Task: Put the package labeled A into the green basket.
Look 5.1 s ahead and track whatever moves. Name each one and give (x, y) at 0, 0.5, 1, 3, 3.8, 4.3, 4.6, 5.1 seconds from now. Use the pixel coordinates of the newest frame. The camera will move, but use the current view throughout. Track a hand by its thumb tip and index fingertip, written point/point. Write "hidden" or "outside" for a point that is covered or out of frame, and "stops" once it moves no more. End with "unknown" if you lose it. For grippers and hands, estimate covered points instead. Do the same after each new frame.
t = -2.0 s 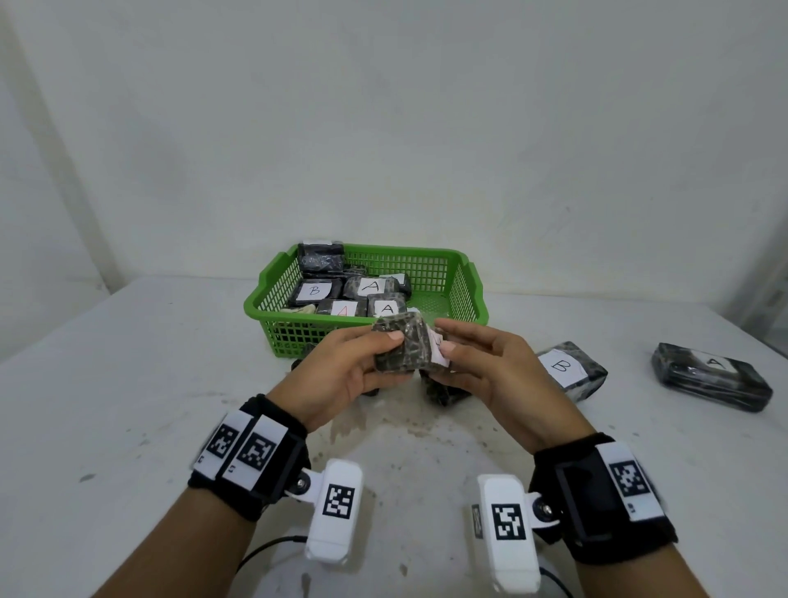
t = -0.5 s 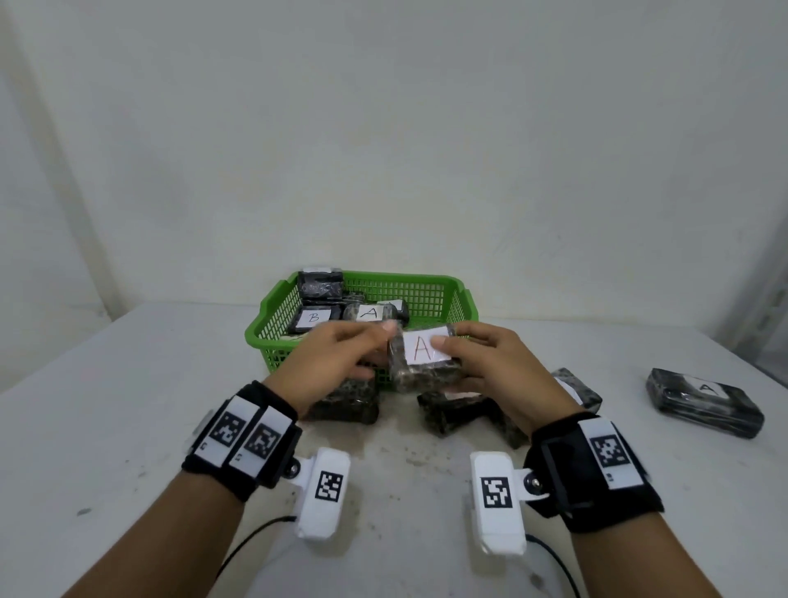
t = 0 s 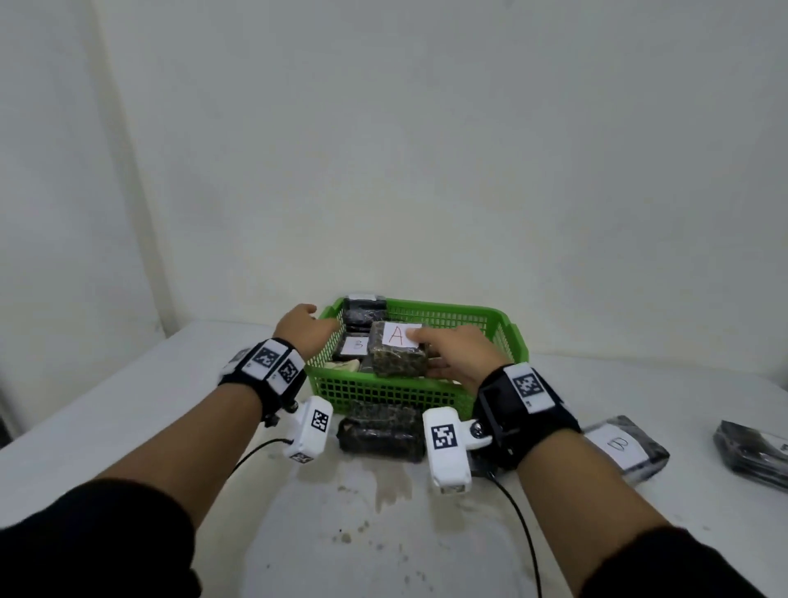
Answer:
small boxy wrapped package labeled A: (398, 349) (355, 347) (359, 330) (360, 320) stops
slim black wrapped package labeled A: (494, 454) (494, 454) (494, 454) (494, 454) (494, 454) (517, 430) (511, 442) (495, 409)
left hand: (337, 324)/(316, 311) (317, 324)/(322, 335) (325, 322)/(324, 331) (328, 314)/(324, 319) (508, 418)/(497, 370) (521, 461)/(500, 459) (519, 463)/(494, 458) (483, 410)/(491, 398)
right hand: (406, 335)/(414, 346) (353, 335)/(369, 347) (365, 316)/(377, 323) (372, 295)/(389, 300) (486, 418)/(504, 348) (518, 457)/(510, 419) (524, 453)/(511, 422) (521, 423)/(520, 391)

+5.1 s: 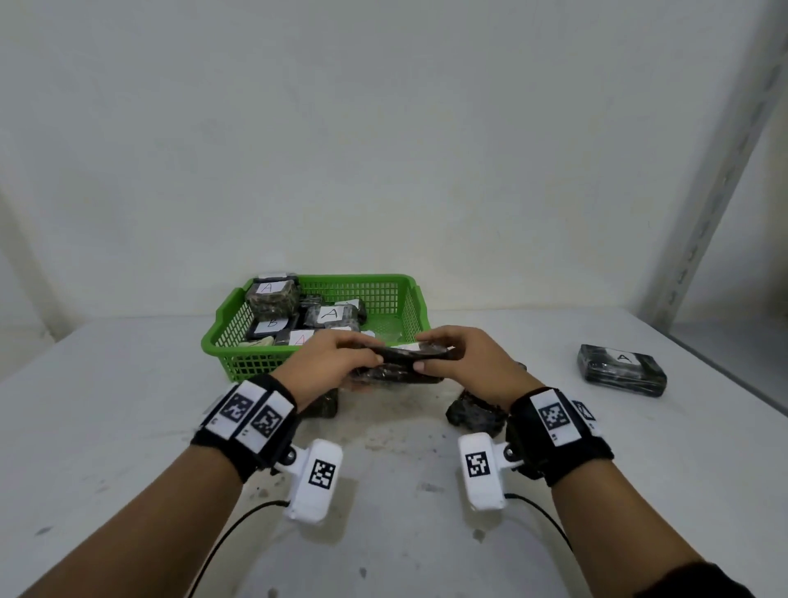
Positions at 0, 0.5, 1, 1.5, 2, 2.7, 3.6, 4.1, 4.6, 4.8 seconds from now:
slim black wrapped package labeled A: (401, 363) (379, 356) (378, 363) (372, 357) (381, 373) (371, 364) (377, 364) (372, 371) (372, 375) (364, 365)
left hand: (379, 361)/(387, 351) (355, 356)/(361, 349) (352, 364)/(359, 351) (350, 382)/(349, 334) (359, 370)/(359, 354) (353, 365)/(350, 358) (355, 373)/(353, 337) (355, 378)/(351, 350) (354, 390)/(357, 360) (344, 384)/(345, 347)
right hand: (413, 368)/(414, 342) (379, 355)/(385, 338) (387, 364)/(389, 339) (389, 350)/(385, 346) (385, 357)/(389, 349) (374, 368)/(382, 343) (389, 364)/(388, 350) (379, 375)/(382, 351) (381, 371)/(383, 349) (378, 367)/(383, 341)

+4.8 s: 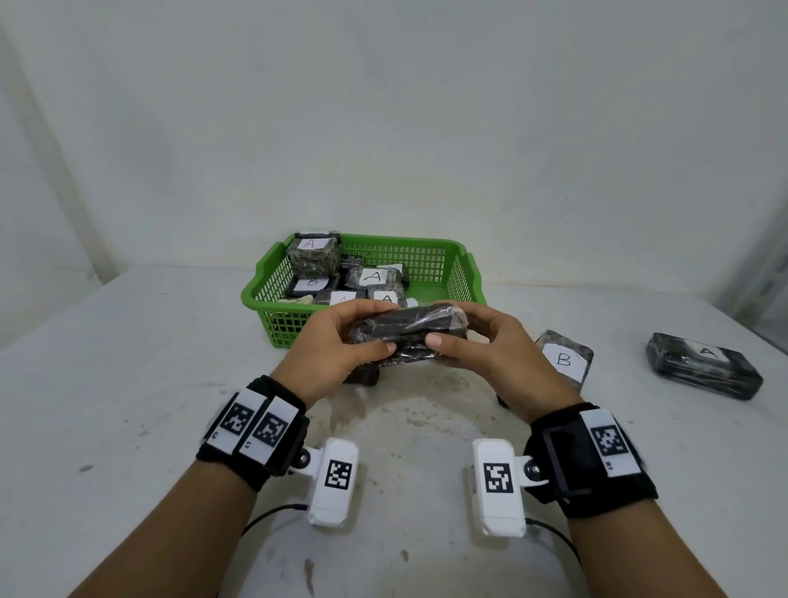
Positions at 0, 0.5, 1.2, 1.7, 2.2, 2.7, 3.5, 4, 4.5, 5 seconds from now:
slim black wrapped package labeled A: (409, 333) (418, 340) (422, 336) (423, 309) (425, 321) (415, 335) (417, 335) (419, 336) (418, 347) (425, 326)
left hand: (392, 351)/(395, 312) (403, 339)/(404, 321) (399, 351)/(407, 324) (406, 357)/(402, 317) (414, 363)/(410, 314) (421, 332)/(417, 311) (413, 336)/(427, 324) (424, 381)/(403, 292) (404, 326)/(399, 286) (420, 326)/(411, 287)
right hand: (433, 336)/(436, 308) (442, 334)/(444, 309) (446, 325)/(447, 288) (458, 302)/(422, 316) (447, 322)/(413, 322) (423, 351)/(417, 316) (424, 346)/(423, 310) (430, 304)/(409, 328) (410, 329)/(409, 321) (428, 311)/(413, 323)

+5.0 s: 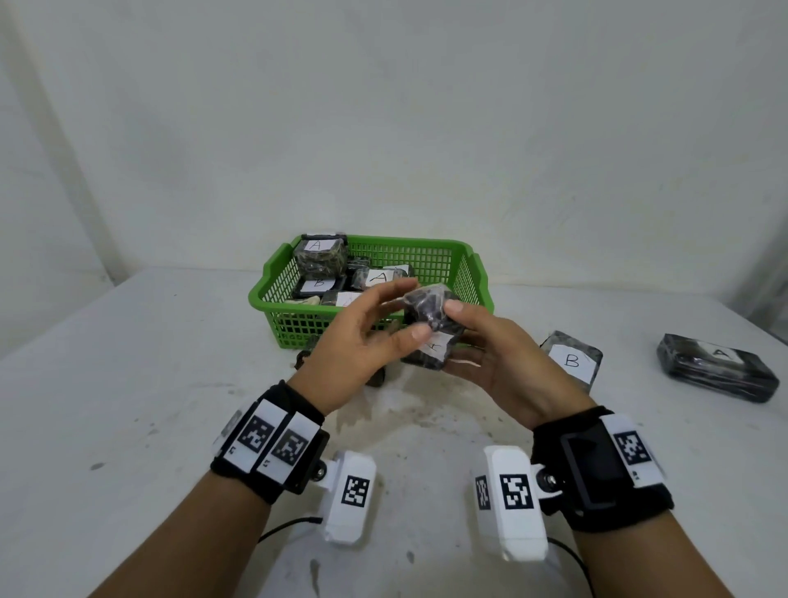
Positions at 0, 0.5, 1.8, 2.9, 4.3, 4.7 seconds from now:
slim black wrapped package labeled A: (431, 327) (428, 339) (421, 333) (436, 324) (388, 243) (377, 248)
left hand: (426, 327)/(416, 288) (424, 337)/(416, 301) (423, 329)/(428, 322) (415, 334)/(414, 330) (304, 243)/(296, 251) (293, 240)/(288, 251)
right hand: (434, 311)/(419, 323) (429, 329)/(433, 301) (433, 332)/(427, 310) (451, 319)/(451, 308) (403, 243)/(405, 245) (392, 245)/(411, 258)

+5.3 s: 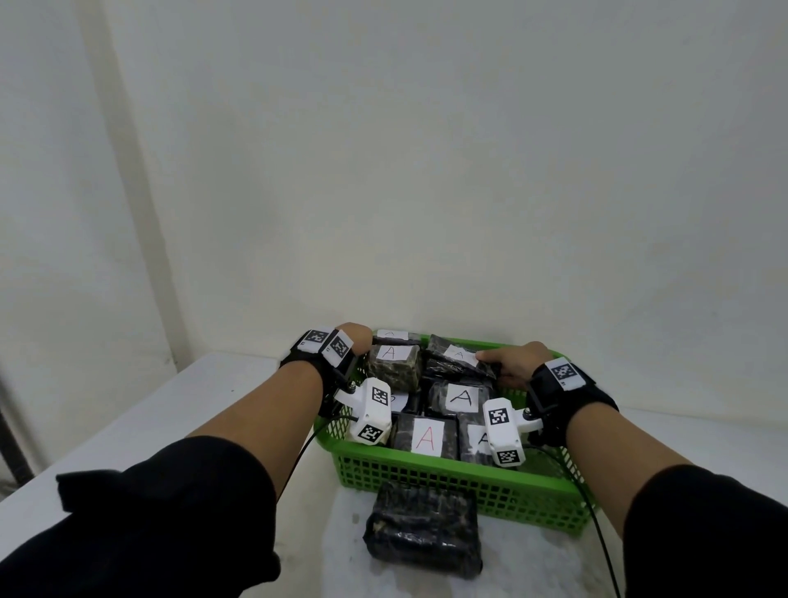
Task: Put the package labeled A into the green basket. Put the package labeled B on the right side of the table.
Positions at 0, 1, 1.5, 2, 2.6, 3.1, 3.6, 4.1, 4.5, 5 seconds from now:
black wrapped package labeled B: outside outside outside outside outside (659, 544) (520, 493) (518, 506) (526, 529) (517, 540)
left hand: (359, 341)/(360, 347) (394, 319)/(384, 324) (523, 413)/(486, 352) outside/(705, 535) outside (655, 578)/(654, 577) (531, 531)/(512, 491) (520, 539)/(507, 498) (530, 586)/(511, 511) outside/(486, 481)
right hand: (472, 356)/(495, 368) (473, 307)/(505, 288) (540, 414)/(577, 346) outside/(744, 500) outside/(764, 531) (737, 580)/(669, 513) (553, 532)/(551, 464) (567, 564)/(547, 481) (566, 562)/(553, 483) (559, 570)/(546, 507)

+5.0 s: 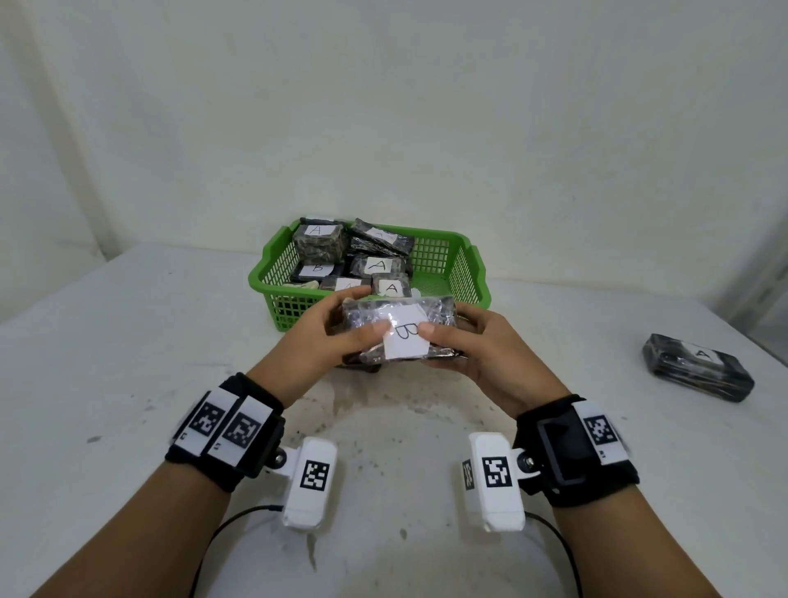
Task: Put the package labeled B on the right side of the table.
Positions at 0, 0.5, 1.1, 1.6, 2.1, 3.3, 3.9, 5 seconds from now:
left hand: (393, 334)/(378, 288) (383, 328)/(379, 305) (388, 347)/(373, 292) (383, 321)/(384, 307) (383, 325)/(377, 292) (390, 337)/(380, 304) (389, 353)/(383, 302) (395, 327)/(387, 301)
right hand: (420, 332)/(422, 309) (408, 347)/(412, 315) (416, 330)/(414, 312) (423, 329)/(425, 304) (411, 344)/(420, 308) (427, 334)/(424, 308) (443, 298)/(437, 275) (412, 328)/(403, 304)

